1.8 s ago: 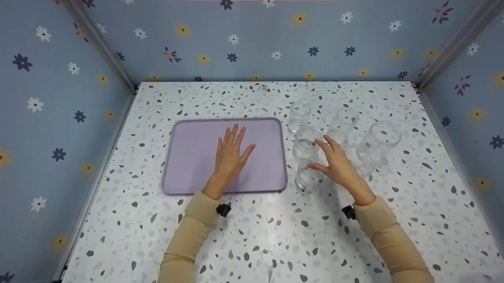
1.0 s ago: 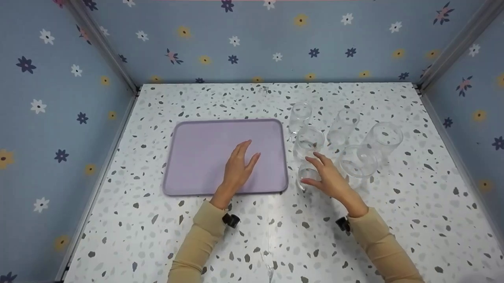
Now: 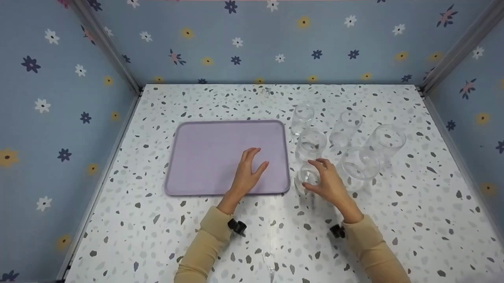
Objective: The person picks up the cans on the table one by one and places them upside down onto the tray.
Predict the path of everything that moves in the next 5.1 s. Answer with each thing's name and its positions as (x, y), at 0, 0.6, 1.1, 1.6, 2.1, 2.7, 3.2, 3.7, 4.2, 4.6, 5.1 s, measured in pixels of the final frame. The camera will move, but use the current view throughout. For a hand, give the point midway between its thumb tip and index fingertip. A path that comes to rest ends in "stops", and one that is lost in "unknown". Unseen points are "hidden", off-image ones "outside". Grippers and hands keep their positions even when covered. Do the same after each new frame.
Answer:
short clear plastic jar: (308, 179) (294, 169) (286, 166) (285, 166) (284, 164) (280, 163) (265, 159) (249, 155) (235, 151) (222, 147) (210, 142)
left hand: (259, 152) (265, 152) (271, 156) (272, 156) (270, 156) (268, 154) (257, 151) (243, 146) (230, 141) (218, 135) (207, 129)
right hand: (300, 168) (294, 160) (292, 157) (291, 155) (289, 154) (287, 154) (292, 149) (297, 140) (302, 134) stops

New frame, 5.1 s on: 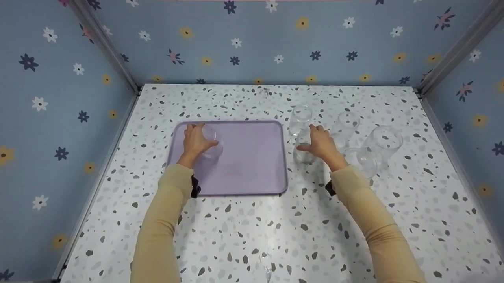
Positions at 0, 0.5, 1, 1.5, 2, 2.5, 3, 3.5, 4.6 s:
short clear plastic jar: (208, 142) (196, 138) (192, 135) (189, 134) stops
left hand: (205, 129) (194, 125) (189, 123) (187, 124) (187, 123) (187, 122) (188, 122) (190, 116) (212, 116)

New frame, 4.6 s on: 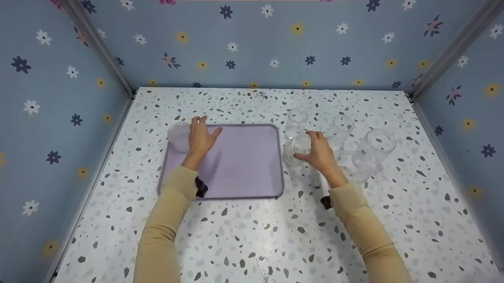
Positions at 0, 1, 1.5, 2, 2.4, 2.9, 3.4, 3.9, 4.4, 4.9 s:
medium clear plastic jar: (298, 149) (279, 143) (271, 146) (270, 150) (272, 152) (272, 154) (266, 154) (254, 154) (240, 151) (234, 146)
left hand: (209, 119) (237, 128) (247, 131) (252, 133) (255, 139) (255, 142) (250, 142) (240, 143) (230, 139) (227, 132)
right hand: (294, 140) (282, 141) (279, 142) (279, 143) (283, 144) (283, 145) (288, 147) (299, 153) (316, 154) (325, 158)

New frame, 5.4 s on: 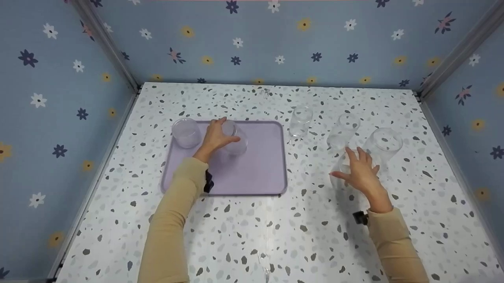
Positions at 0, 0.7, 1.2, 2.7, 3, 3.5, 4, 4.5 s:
medium clear plastic jar: (232, 138) (228, 134) (226, 133) stops
large wide clear plastic jar: (353, 171) (353, 171) (353, 171) (353, 171) (351, 171) (341, 167) (329, 159) (314, 148)
left hand: (228, 124) (227, 121) (227, 119) (226, 114) (229, 111) (236, 107) (238, 111) (244, 115)
right hand: (334, 156) (339, 156) (339, 157) (339, 157) (339, 157) (334, 153) (326, 144) (317, 136)

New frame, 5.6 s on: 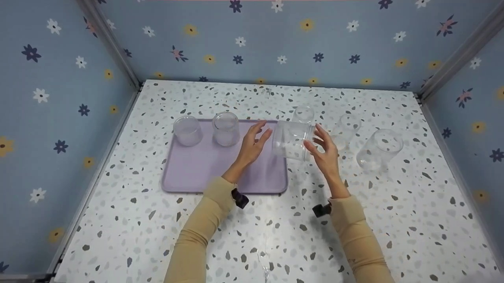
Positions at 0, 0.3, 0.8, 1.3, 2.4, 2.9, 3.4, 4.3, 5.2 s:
large wide clear plastic jar: (294, 141) (293, 141) (292, 141) (287, 142) (272, 141) (269, 138) (266, 133) (267, 131) (269, 129)
left hand: (263, 122) (266, 126) (272, 127) (270, 130) (265, 127) (266, 123) (267, 117) stops
right hand: (306, 130) (304, 130) (305, 131) (301, 132) (294, 122) (296, 114) (294, 109) stops

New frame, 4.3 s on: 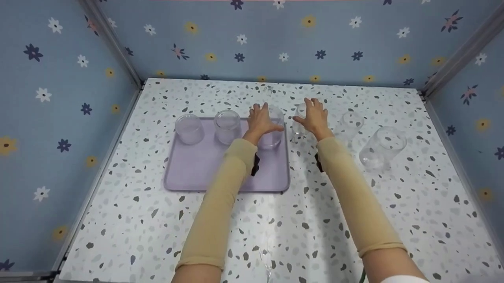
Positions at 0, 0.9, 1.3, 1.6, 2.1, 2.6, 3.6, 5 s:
slim clear plastic jar: (303, 119) (303, 119) (303, 119) (304, 120) (306, 117) (306, 113) (301, 109) (290, 121)
left hand: (269, 112) (271, 112) (271, 112) (272, 112) (269, 105) (265, 99) (269, 94) (272, 105)

